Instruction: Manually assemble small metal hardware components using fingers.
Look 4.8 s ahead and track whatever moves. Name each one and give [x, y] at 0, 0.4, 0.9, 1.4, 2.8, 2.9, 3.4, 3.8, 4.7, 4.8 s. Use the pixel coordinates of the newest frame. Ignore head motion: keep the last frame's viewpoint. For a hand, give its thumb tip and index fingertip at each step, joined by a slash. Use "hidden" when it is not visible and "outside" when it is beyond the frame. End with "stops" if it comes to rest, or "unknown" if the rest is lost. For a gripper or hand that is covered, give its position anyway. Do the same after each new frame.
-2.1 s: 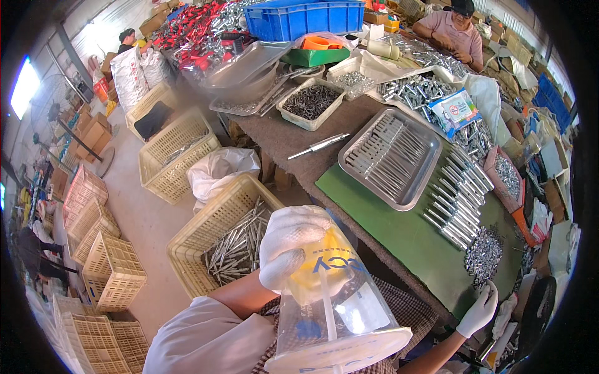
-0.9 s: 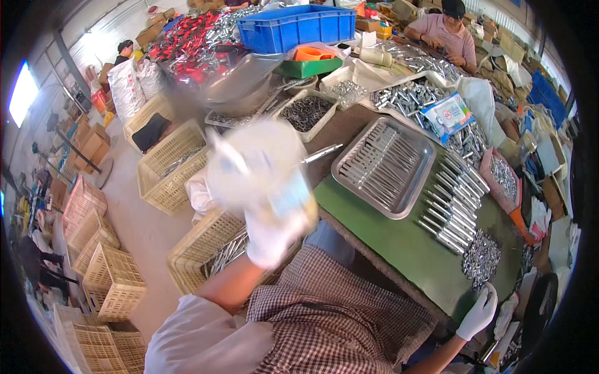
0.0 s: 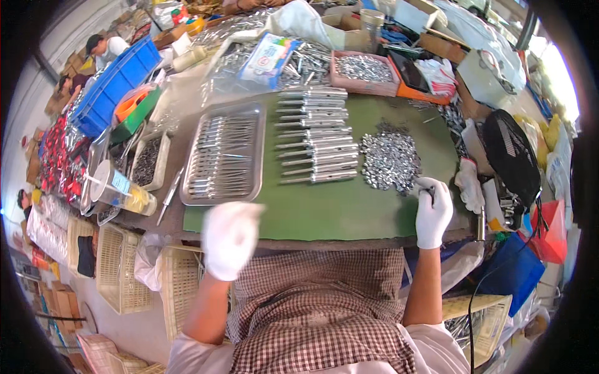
stepped metal shaft: [320, 178] [322, 182] [310, 191] [310, 203] [332, 230] [333, 230] [342, 231] stops
small dark metal tweezers: [431, 194] [431, 186] hidden hidden [392, 224] [392, 224] [402, 223] [428, 184] [391, 221] [391, 223]
left hand: [242, 219]/[242, 204] [332, 188]/[329, 177] [323, 196]/[331, 182] [329, 207]/[334, 189] [347, 240]/[364, 209] [348, 239]/[364, 209] [357, 236]/[366, 225] [361, 234]/[367, 226] stops
right hand: [425, 193]/[421, 182] [426, 187]/[423, 177] [361, 171]/[362, 150] [359, 168]/[361, 151] [376, 229]/[377, 227] [377, 228]/[377, 227] [392, 222]/[394, 219] [426, 183]/[429, 179] [383, 224]/[387, 216] [382, 226]/[386, 218]

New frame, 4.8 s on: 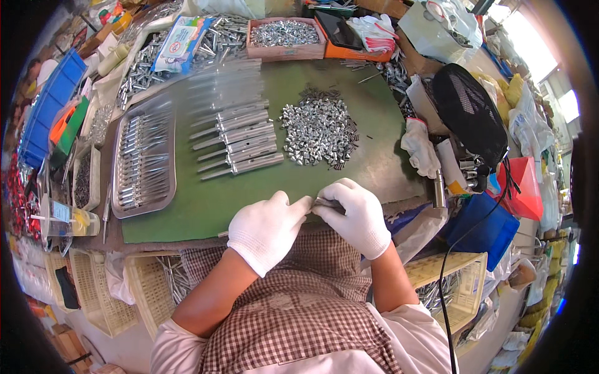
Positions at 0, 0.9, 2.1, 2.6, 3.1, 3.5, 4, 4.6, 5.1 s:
stepped metal shaft: [273, 218] [274, 218] [275, 218] [274, 220] [271, 221] [274, 222] [271, 225] [175, 279] hidden
small dark metal tweezers: [328, 203] [349, 164] [337, 182] [345, 190] [330, 208] [345, 183] [345, 193] [361, 182] [330, 192]
left hand: [301, 219]/[304, 206] [300, 216]/[304, 207] [302, 216]/[305, 207] [300, 219]/[302, 207] [301, 220]/[305, 204] [298, 220]/[310, 200] [301, 220]/[304, 207] [186, 276]/[180, 263] [256, 171]/[253, 156]
right hand: [318, 207]/[322, 198] [345, 163]/[348, 156] [334, 186]/[338, 179] [337, 193]/[341, 186] [321, 210]/[328, 204] [337, 191]/[336, 187] [353, 178]/[334, 207] [368, 167]/[350, 191] [335, 169]/[316, 155]

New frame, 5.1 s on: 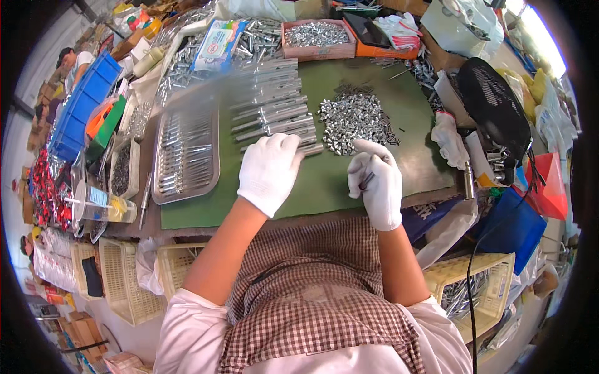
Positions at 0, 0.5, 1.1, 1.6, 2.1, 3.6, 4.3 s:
stepped metal shaft: [285, 155] [272, 179] [300, 198] [302, 201] [298, 211] [301, 213] [302, 214]
small dark metal tweezers: [367, 180] [354, 186] [367, 188] [370, 190] [363, 113] [364, 101] [356, 62]
left hand: [297, 161]/[294, 147] [295, 186]/[291, 172] [317, 208]/[322, 168] [316, 204]/[330, 184] [321, 208]/[325, 199] [323, 210]/[328, 200] [325, 213]/[329, 201]
right hand: [371, 158]/[354, 146] [349, 182]/[337, 173] [347, 192]/[347, 186] [347, 197]/[348, 185] [362, 117]/[359, 112] [362, 102]/[360, 100] [359, 65]/[361, 64]

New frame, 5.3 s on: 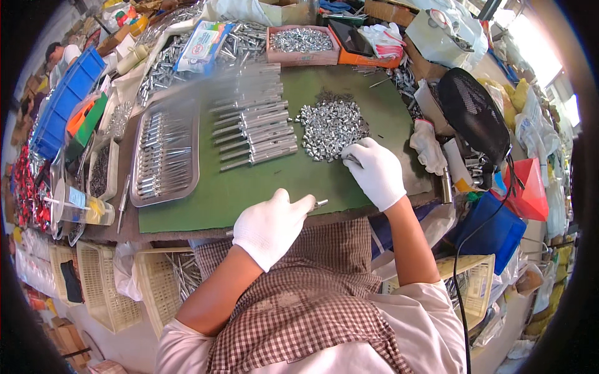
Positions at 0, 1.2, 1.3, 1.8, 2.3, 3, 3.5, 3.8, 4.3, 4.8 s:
stepped metal shaft: [278, 218] [288, 224] [288, 224] [289, 222] [293, 219] hidden hidden hidden hidden hidden
stepped metal shaft: [259, 157] [259, 157] [259, 157] [259, 157] [259, 157] [259, 157] [259, 157] [259, 159] [245, 177] [288, 197]
small dark metal tweezers: [353, 160] [341, 211] [341, 207] [366, 174] [360, 199] [387, 83] [385, 111] [379, 124] [367, 150] [349, 187]
left hand: [302, 215]/[305, 206] [313, 222]/[318, 207] [312, 222]/[318, 207] [314, 219]/[321, 205] [315, 217]/[310, 207] [180, 313]/[174, 311] [187, 236]/[186, 223] [272, 160]/[271, 148] [258, 178]/[255, 167] [300, 201]/[304, 177]
right hand: [349, 161]/[348, 157] [333, 214]/[338, 208] [333, 213]/[340, 207] [381, 156]/[358, 185] [363, 185]/[345, 215] [379, 89]/[382, 86] [375, 114]/[381, 112] [366, 156]/[363, 150] [299, 184]/[306, 180] [339, 188]/[331, 177]

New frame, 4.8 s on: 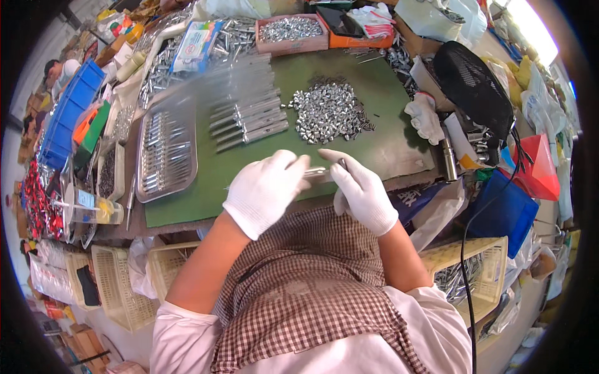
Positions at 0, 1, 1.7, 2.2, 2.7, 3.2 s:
stepped metal shaft: [284, 180] [282, 189] [287, 200] stops
small dark metal tweezers: [343, 166] [354, 173] [359, 131] [339, 177] [350, 140] [351, 164]
left hand: [297, 184]/[299, 160] [295, 192]/[307, 173] [310, 195]/[313, 185] stops
right hand: [333, 168]/[325, 158] [331, 181]/[330, 172] [358, 134]/[357, 126] [331, 180]/[334, 170] [350, 143]/[353, 142] [344, 165]/[344, 157]

